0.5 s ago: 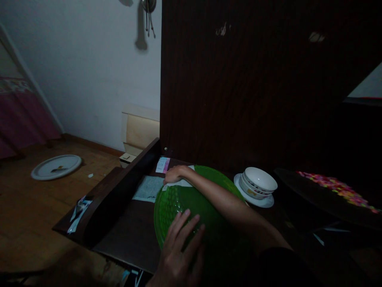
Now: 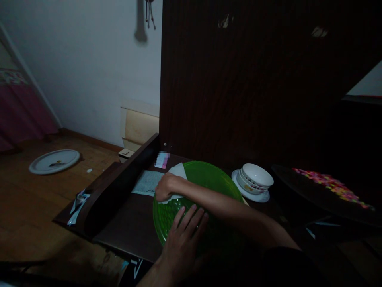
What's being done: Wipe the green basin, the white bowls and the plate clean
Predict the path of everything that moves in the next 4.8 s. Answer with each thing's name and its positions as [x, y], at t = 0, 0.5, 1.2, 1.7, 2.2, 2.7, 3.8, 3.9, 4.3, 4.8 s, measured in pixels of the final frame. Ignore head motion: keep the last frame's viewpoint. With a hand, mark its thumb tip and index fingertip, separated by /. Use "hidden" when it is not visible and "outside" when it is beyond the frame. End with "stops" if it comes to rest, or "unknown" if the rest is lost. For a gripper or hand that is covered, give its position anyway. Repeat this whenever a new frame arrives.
white cleaning wipe: [175, 183] [171, 189] [183, 177] [173, 194] [179, 193] [178, 200] [186, 227] [190, 230] [181, 221] [173, 211]
left hand: [210, 247]/[209, 218] [211, 244]/[209, 219] [211, 245]/[209, 217] [207, 243]/[209, 221] [181, 179]/[186, 179] [198, 173]/[197, 167] [197, 173]/[197, 165] [197, 173]/[198, 165] [198, 167]/[197, 165] [196, 168]/[198, 164]

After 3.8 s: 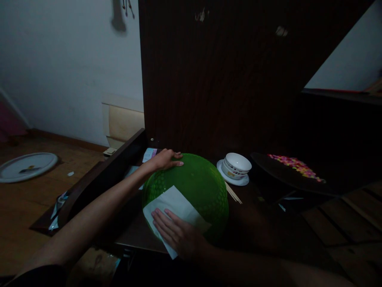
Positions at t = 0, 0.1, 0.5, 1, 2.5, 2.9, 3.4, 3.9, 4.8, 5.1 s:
white cleaning wipe: [175, 214] [178, 216] [170, 209] [162, 202] [177, 199] [185, 207] [213, 198] [201, 204] [196, 210] [218, 182]
right hand: [165, 237]/[155, 223] [171, 239]/[158, 228] [158, 234]/[150, 215] [146, 219]/[144, 203] [156, 224]/[154, 199] [180, 236]/[171, 215] [222, 204]/[215, 186] [204, 228]/[194, 206] [193, 242]/[182, 231] [226, 190]/[223, 173]

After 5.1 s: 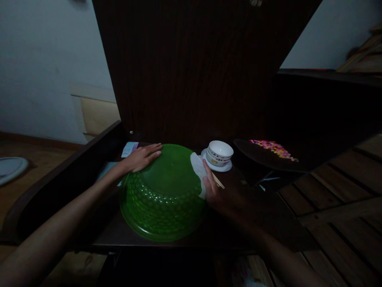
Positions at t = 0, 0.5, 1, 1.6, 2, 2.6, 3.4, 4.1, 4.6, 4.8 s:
white cleaning wipe: [199, 171] [197, 208] [189, 225] [156, 234] [134, 213] [187, 211] [152, 201] [184, 204] [158, 201] [151, 197]
right hand: [206, 177]/[204, 161] [195, 211]/[208, 193] [202, 217]/[199, 222] [162, 244]/[153, 234] [126, 225]/[125, 209] [200, 207]/[191, 198] [139, 202]/[138, 185] [195, 200]/[187, 188] [146, 208]/[143, 193] [129, 197]/[130, 183]

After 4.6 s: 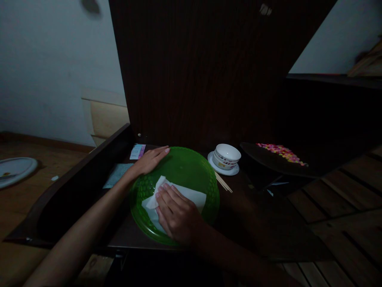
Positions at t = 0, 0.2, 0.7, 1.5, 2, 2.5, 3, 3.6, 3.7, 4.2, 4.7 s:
white cleaning wipe: [169, 203] [162, 199] [171, 206] [193, 178] [177, 176] [175, 174] [180, 167] [171, 173] [171, 173] [166, 164] [191, 160]
left hand: [169, 150]/[171, 149] [167, 150]/[170, 149] [168, 153]/[171, 149] [158, 143]/[169, 145] [151, 140]/[164, 139] [151, 140]/[164, 139] [145, 140]/[160, 137] [132, 191]/[137, 181] [137, 202]/[137, 187] [144, 207]/[135, 186] [144, 206]/[135, 186]
right hand: [157, 210]/[155, 195] [141, 199]/[141, 184] [176, 211]/[169, 197] [187, 169]/[184, 158] [158, 169]/[162, 154] [160, 163]/[161, 152] [169, 156]/[166, 149] [150, 164]/[138, 166] [149, 162]/[138, 170] [155, 157]/[150, 159] [187, 149]/[187, 156]

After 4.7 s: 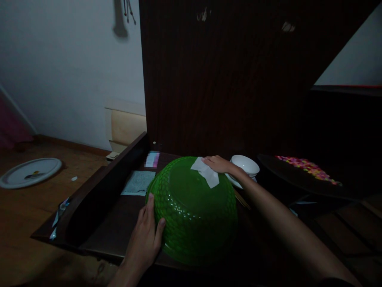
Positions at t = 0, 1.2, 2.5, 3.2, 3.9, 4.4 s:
white cleaning wipe: [206, 171] [214, 236] [188, 223] [209, 206] [199, 203] [199, 200]
left hand: [160, 217]/[152, 194] [186, 221]/[201, 205] [200, 180]/[191, 188] [189, 185]/[190, 177] [186, 173]/[185, 175] [190, 170]/[191, 171]
right hand: [202, 159]/[202, 166] [208, 202]/[204, 210] unknown

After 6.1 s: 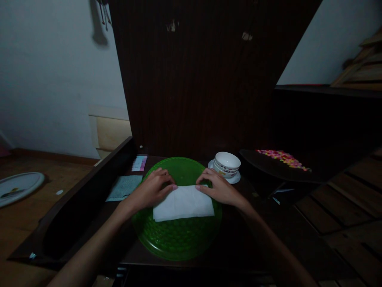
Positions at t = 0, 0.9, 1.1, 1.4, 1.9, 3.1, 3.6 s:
white cleaning wipe: [183, 203] [192, 200] [188, 198] [179, 187] [181, 189] [141, 163] [141, 161]
left hand: [177, 186]/[175, 188] [192, 192]/[185, 195] [190, 185]/[186, 187] [183, 180]/[183, 177] [170, 176]/[174, 177] [141, 160]/[138, 157] [138, 168]/[142, 164]
right hand: [197, 186]/[196, 186] [199, 171]/[197, 171] [194, 172]/[192, 168] [191, 172]/[189, 171] [182, 177]/[188, 181] [204, 181]/[203, 188] [223, 185]/[220, 192]

